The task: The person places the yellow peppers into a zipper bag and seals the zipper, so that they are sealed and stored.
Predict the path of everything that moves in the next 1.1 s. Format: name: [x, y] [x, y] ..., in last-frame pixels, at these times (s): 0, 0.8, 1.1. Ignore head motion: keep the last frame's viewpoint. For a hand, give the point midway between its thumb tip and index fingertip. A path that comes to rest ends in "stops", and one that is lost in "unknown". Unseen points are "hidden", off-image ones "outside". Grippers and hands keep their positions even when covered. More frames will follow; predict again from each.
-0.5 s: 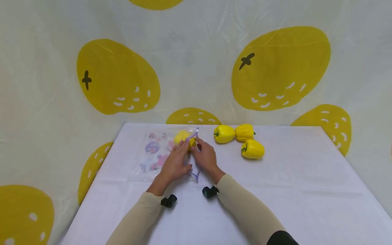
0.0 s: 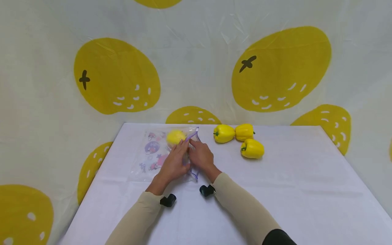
right hand: [193, 144] [191, 146] [202, 142]

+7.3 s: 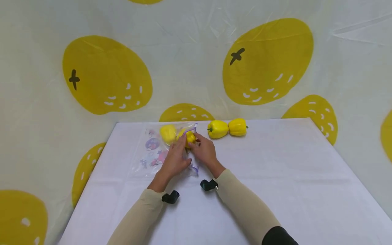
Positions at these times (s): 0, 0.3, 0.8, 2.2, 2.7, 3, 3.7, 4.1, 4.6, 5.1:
yellow bell pepper: [187, 139] [186, 139] [182, 138] [176, 137] stops
yellow bell pepper: [238, 127] [238, 127] [238, 127] [238, 127] [238, 127] [238, 127] [238, 126] [241, 128] [241, 131] [239, 135]
right hand: [196, 139] [196, 139] [194, 137] [209, 130] [227, 122] [239, 117] [243, 123] [248, 124] [248, 127] [245, 131]

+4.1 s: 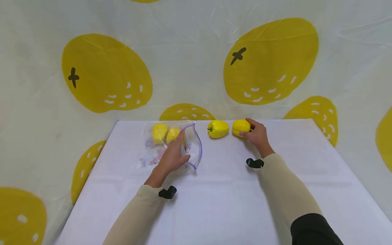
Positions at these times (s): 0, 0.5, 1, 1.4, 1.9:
yellow bell pepper: [241, 129] [241, 131] [239, 135] [234, 138] [227, 142]
right hand: [249, 125] [248, 128] [246, 132] [241, 135] [234, 139]

